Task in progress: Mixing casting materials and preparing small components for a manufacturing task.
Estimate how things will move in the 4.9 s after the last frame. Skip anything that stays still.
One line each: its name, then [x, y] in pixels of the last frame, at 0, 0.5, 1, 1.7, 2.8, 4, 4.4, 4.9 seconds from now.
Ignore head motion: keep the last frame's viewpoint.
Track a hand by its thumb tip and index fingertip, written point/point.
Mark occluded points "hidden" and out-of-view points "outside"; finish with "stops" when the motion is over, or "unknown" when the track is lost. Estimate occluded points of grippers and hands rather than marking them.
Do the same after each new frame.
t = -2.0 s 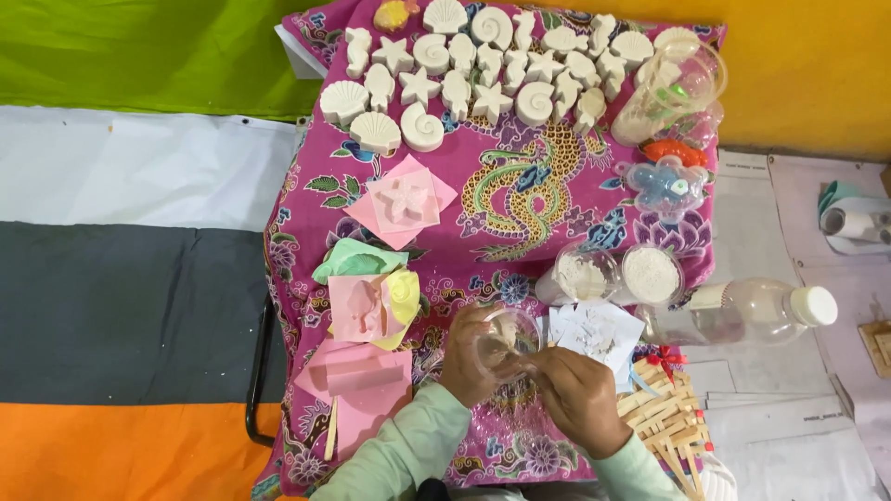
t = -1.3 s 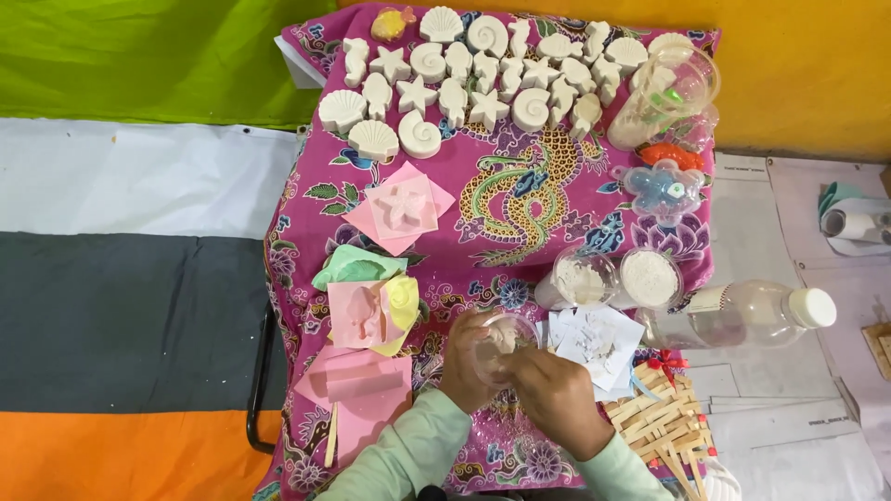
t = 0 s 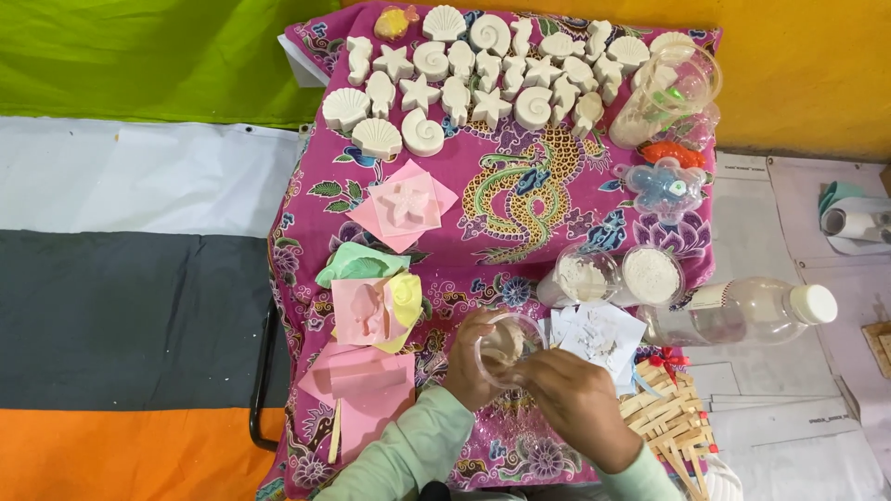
left hand: [528, 376]/[491, 326] [525, 366]/[496, 330] [525, 363]/[493, 328] [535, 388]/[510, 339] [531, 381]/[500, 329] [525, 361]/[503, 336] [526, 369]/[494, 338] [538, 376]/[502, 336]
right hand: [518, 376]/[511, 372] [530, 352]/[512, 350] [524, 358]/[510, 372] [526, 383]/[515, 378] [532, 388]/[522, 391] [510, 352]/[500, 350] [512, 367]/[510, 371] [523, 368]/[546, 372]

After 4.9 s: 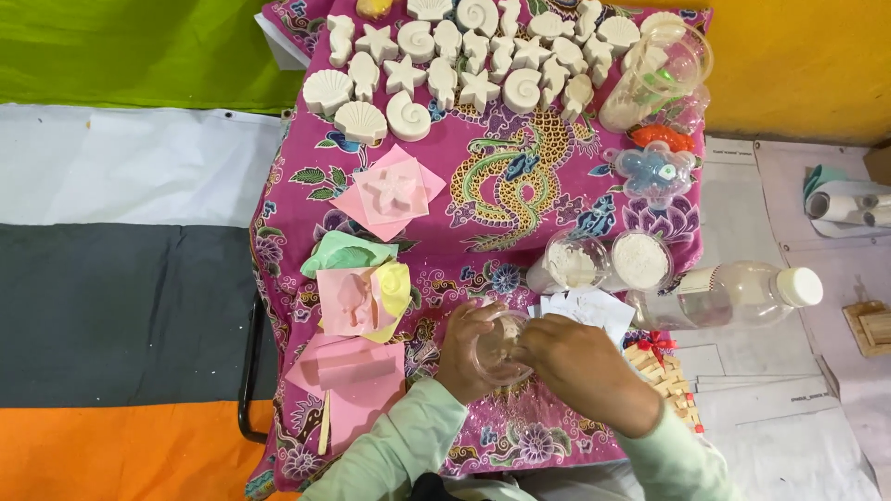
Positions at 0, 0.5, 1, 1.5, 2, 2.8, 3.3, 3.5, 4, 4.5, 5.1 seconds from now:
clear plastic mixing cup: [501, 345] [498, 343] [496, 338] [496, 334] [501, 336] [502, 344] [512, 358] [515, 361] [507, 354] stops
small clear stirring spoon: [505, 344] [500, 345] [502, 338] [497, 319] [497, 341] [499, 349] [505, 368] [521, 365] [517, 353] [511, 352] [506, 354]
left hand: [528, 364]/[491, 325] [526, 356]/[487, 322] [522, 357]/[486, 315] [525, 361]/[488, 305] [521, 355]/[488, 313] [517, 358]/[490, 328] [523, 391]/[502, 344] [535, 373]/[512, 353] [534, 366]/[495, 337] [520, 358]/[490, 336] [522, 367]/[496, 341]
right hand: [513, 356]/[536, 359] [507, 345]/[516, 350] [538, 351]/[526, 350] [540, 344]/[514, 331] [533, 370]/[502, 365] [513, 368]/[499, 370] [511, 384]/[515, 383] [528, 371]/[535, 372] [528, 368]/[536, 370] [508, 366]/[515, 358] [518, 369]/[508, 368]

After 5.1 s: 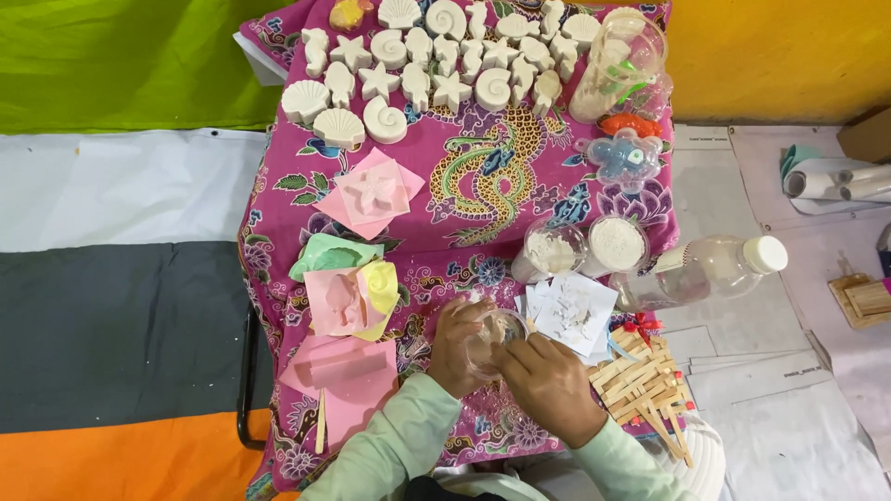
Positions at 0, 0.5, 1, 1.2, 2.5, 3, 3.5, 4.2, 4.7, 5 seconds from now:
clear plastic mixing cup: [494, 341] [492, 338] [491, 331] [489, 333] [489, 330] [502, 342] [503, 339] [502, 295] [498, 290] [495, 282]
small clear stirring spoon: [493, 340] [496, 347] [490, 340] [495, 334] [492, 333] [503, 350] [514, 346] [504, 314] [512, 302] [509, 290]
left hand: [511, 353]/[482, 328] [509, 346]/[477, 323] [503, 345]/[462, 290] [505, 349]/[466, 292] [500, 341]/[477, 300] [512, 338]/[488, 310] [527, 359]/[492, 305] [497, 335]/[475, 288] [526, 311]/[483, 289] [516, 302]/[486, 280]
right hand: [505, 353]/[495, 353] [505, 353]/[507, 358] [506, 341]/[513, 343] [505, 333]/[515, 338] [506, 344]/[497, 350] [511, 353]/[528, 368] [527, 350]/[537, 359] [511, 328]/[518, 323] [516, 315]/[535, 316] [530, 299]/[541, 334]

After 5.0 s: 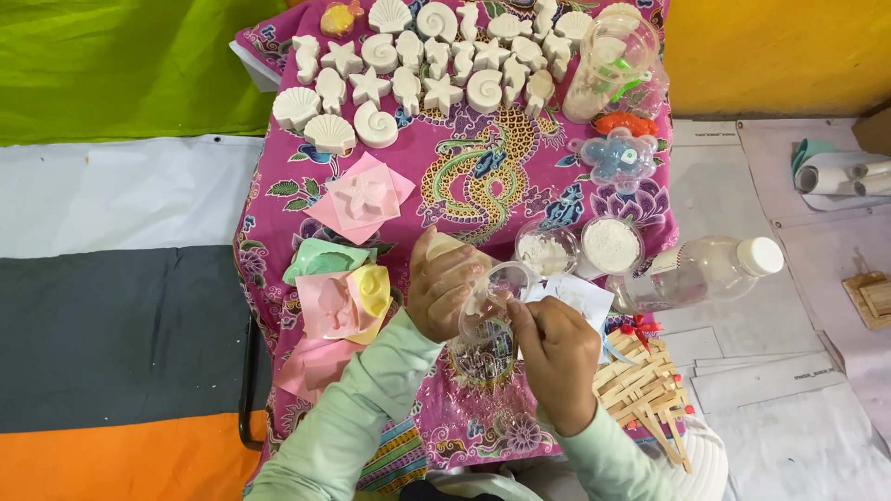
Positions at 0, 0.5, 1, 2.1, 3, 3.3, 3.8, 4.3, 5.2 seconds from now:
clear plastic mixing cup: [477, 289] [470, 295] [464, 298] [471, 310] [480, 314] stops
small clear stirring spoon: [498, 295] [492, 297] [464, 315] [499, 310] stops
left hand: [500, 309]/[467, 288] [491, 299]/[440, 282] [490, 303]/[439, 274] [497, 315]/[445, 287] [505, 326]/[463, 287] [504, 326]/[463, 287] [504, 324]/[466, 284] [506, 320]/[459, 282] [510, 335]/[467, 283]
right hand: [513, 306]/[525, 342] [515, 305]/[516, 324] [475, 330]/[483, 334] [579, 293]/[595, 281] [585, 251]/[583, 245] [603, 251]/[590, 249] [626, 256]/[612, 257] [652, 266]/[635, 274] [578, 268]/[606, 241]

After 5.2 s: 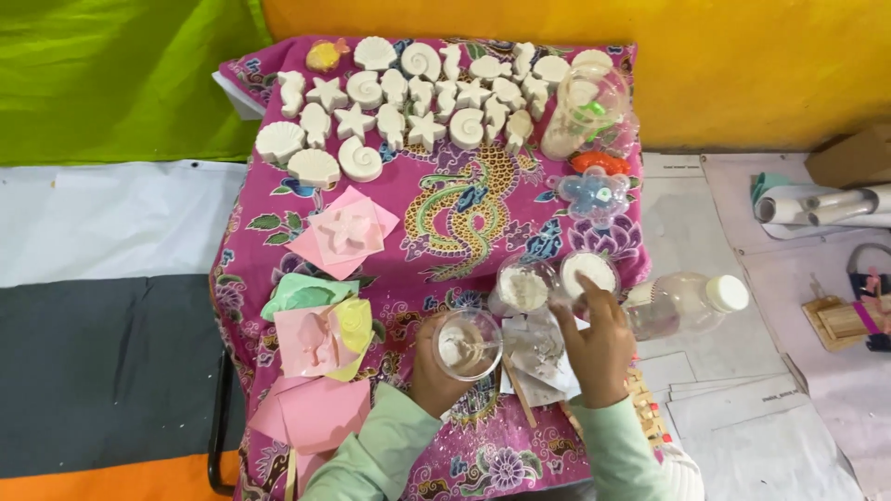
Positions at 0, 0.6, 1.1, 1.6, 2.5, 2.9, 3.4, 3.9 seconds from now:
clear plastic water bottle: [672, 305] [668, 307] [692, 433] [635, 436] [566, 438] [548, 410] [540, 394] [540, 392]
white bottle cap: [727, 292] [724, 292] [730, 407] [594, 471] [543, 424] [442, 345] [367, 337] [356, 333]
left hand: [489, 370]/[446, 317] [490, 442]/[410, 387] [585, 486]/[599, 408] [567, 471]/[621, 446] [549, 455]/[571, 384] [455, 381]/[458, 313] [379, 357]/[382, 314] [370, 348]/[371, 312]
right hand: [553, 303]/[579, 276] [635, 300]/[722, 308] [678, 467]/[687, 377] unknown

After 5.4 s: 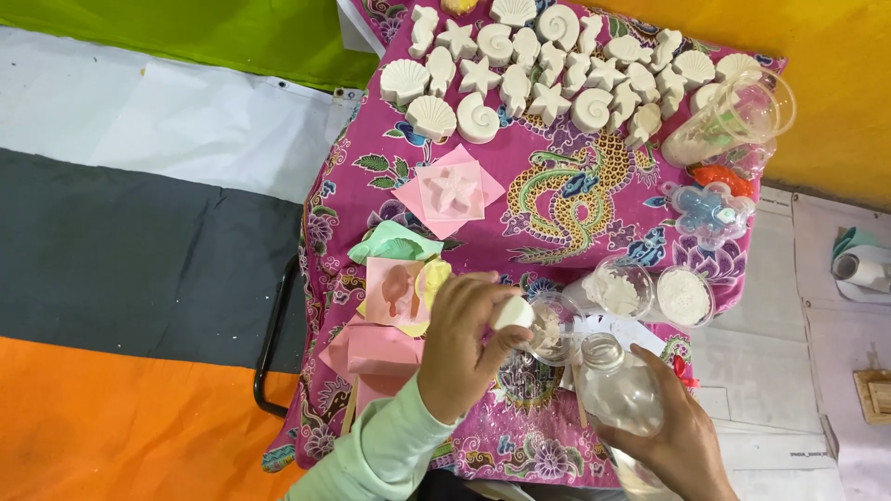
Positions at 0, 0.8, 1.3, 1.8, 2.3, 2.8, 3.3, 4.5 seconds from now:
clear plastic mixing cup: [548, 328] [548, 328] [548, 328] [548, 328] [548, 328] [551, 327] [547, 331] [573, 368]
small clear stirring spoon: [567, 333] [567, 333] [567, 333] [567, 333] [567, 333] [567, 333] [567, 333] [564, 360]
clear plastic water bottle: [622, 399] [638, 478] [709, 447] [778, 418] [843, 390] [758, 352] [770, 355] [770, 355]
white bottle cap: [512, 315] [678, 463] [793, 438] [881, 419] outside [824, 354] [857, 360] [857, 360]
left hand: [526, 341]/[518, 293] [707, 498]/[672, 426] outside outside [584, 401]/[538, 303] [579, 367]/[528, 281] [575, 362]/[524, 285] [608, 401]/[551, 347]
right hand: [596, 433]/[638, 351] [593, 482]/[686, 433] unknown

